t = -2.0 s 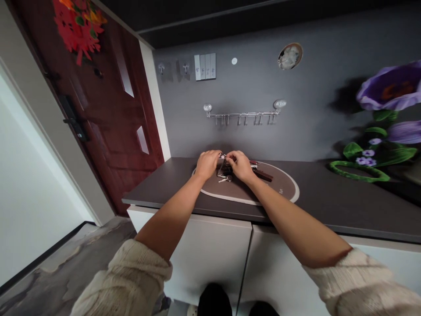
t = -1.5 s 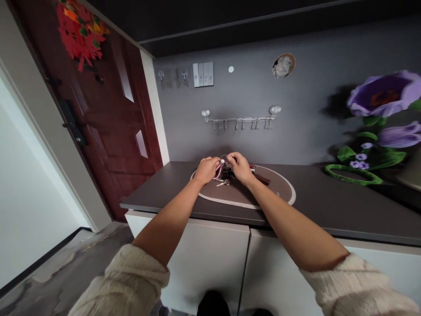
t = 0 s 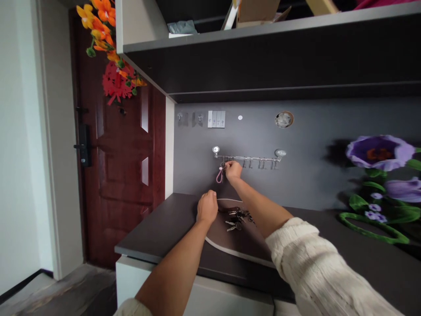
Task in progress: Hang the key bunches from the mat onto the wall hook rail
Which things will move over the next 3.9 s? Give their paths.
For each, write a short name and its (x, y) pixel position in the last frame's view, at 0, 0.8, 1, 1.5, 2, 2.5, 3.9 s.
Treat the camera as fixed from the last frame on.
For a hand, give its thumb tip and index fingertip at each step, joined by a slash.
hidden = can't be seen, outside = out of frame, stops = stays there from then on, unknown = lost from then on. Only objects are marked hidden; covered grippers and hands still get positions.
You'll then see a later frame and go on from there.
left hand: (214, 193)/(215, 197) (217, 196)/(218, 198) (220, 199)/(222, 200) (229, 209)/(230, 205) (227, 207)/(228, 211) (227, 198)/(228, 202) (227, 197)/(229, 199)
right hand: (227, 165)/(224, 165) (232, 169)/(229, 168) (236, 175)/(234, 174) (242, 203)/(240, 203) (243, 204)/(238, 203) (239, 205)/(236, 203) (243, 195)/(241, 197)

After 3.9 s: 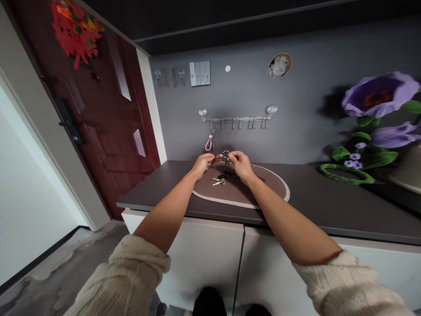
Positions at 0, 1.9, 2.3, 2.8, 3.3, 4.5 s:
key bunch with tan strap: (222, 158) (214, 139) (213, 141) (214, 145) stops
left hand: (215, 158)/(217, 159) (208, 154)/(210, 159) (208, 154)/(209, 159) (213, 158)/(215, 161) (221, 171)/(222, 173) (221, 174)/(221, 174)
right hand: (229, 154)/(228, 157) (220, 129)/(218, 130) (222, 132)/(220, 133) (224, 134)/(221, 133) (232, 162)/(229, 160) (229, 173)/(226, 173)

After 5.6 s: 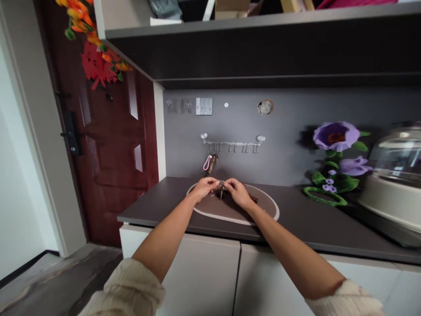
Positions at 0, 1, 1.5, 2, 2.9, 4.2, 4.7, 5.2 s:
bunch of silver keys: (220, 189) (218, 156) stops
right hand: (226, 183)/(225, 186) (222, 148)/(220, 151) (221, 152)/(219, 154) (222, 154)/(219, 154) (231, 186)/(228, 183) (227, 192)/(223, 190) (224, 190)/(223, 189) (227, 186)/(225, 187)

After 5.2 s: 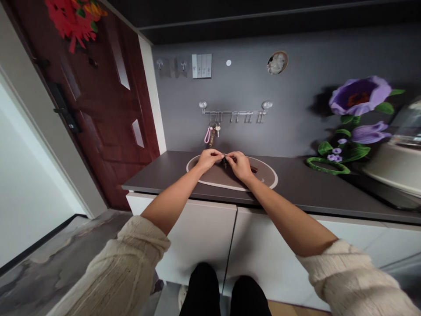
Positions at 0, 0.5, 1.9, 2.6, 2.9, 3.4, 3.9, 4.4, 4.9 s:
black-headed keys: (224, 162) (226, 162) (222, 127) stops
left hand: (224, 156)/(223, 156) (220, 157)/(221, 158) (218, 154)/(219, 157) (218, 156)/(219, 157) (220, 158)/(221, 159) (220, 165)/(224, 163) (220, 164)/(221, 166) (219, 162)/(220, 164) (219, 158)/(220, 161)
right hand: (228, 157)/(226, 158) (231, 155)/(228, 157) (226, 123)/(223, 126) unknown

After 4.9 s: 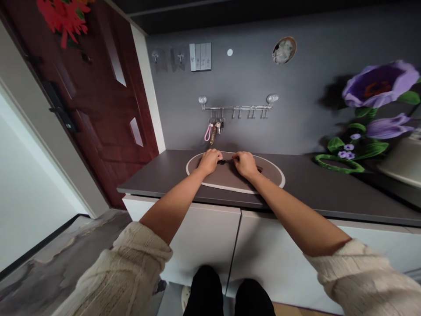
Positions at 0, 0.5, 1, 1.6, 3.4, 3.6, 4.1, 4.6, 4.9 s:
small black key bunch: (224, 162) (222, 158) (224, 155) (230, 155) (235, 125) stops
left hand: (220, 157)/(222, 160) (220, 153)/(221, 156) (222, 151)/(223, 153) (221, 151)/(222, 153) (223, 156)/(223, 158) (223, 156)/(223, 158) (226, 157)/(227, 158) (234, 161)/(235, 162) (237, 165)/(237, 166)
right hand: (236, 158)/(232, 158) (230, 158)/(228, 156) (226, 156)/(226, 157) (233, 152)/(232, 154) (240, 124)/(237, 124) (240, 125)/(238, 124) (243, 132)/(242, 133) (248, 152)/(247, 153) (247, 162)/(245, 162)

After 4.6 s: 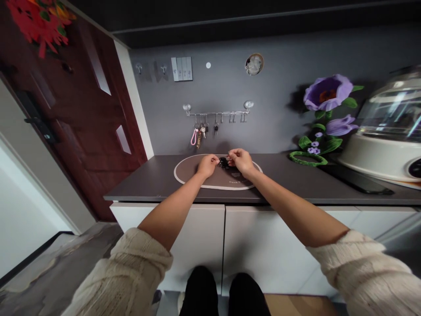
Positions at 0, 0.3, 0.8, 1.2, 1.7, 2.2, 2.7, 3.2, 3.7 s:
silver keys with red tag: hidden hidden hidden hidden (220, 161) (220, 158) (220, 155) (221, 153) (222, 151)
left hand: (218, 161)/(219, 162) (221, 166)/(222, 166) (224, 167)/(224, 167) (223, 163)/(222, 165) (217, 157)/(218, 159) (213, 154)/(216, 156) (214, 150)/(216, 153) (212, 147)/(215, 150) (215, 146)/(216, 149)
right hand: (230, 153)/(229, 154) (230, 161)/(228, 162) (230, 163)/(228, 164) (230, 163)/(228, 163) (230, 163)/(227, 163) (231, 163)/(228, 164) (230, 161)/(228, 162) (225, 160)/(225, 159) (225, 157)/(225, 157)

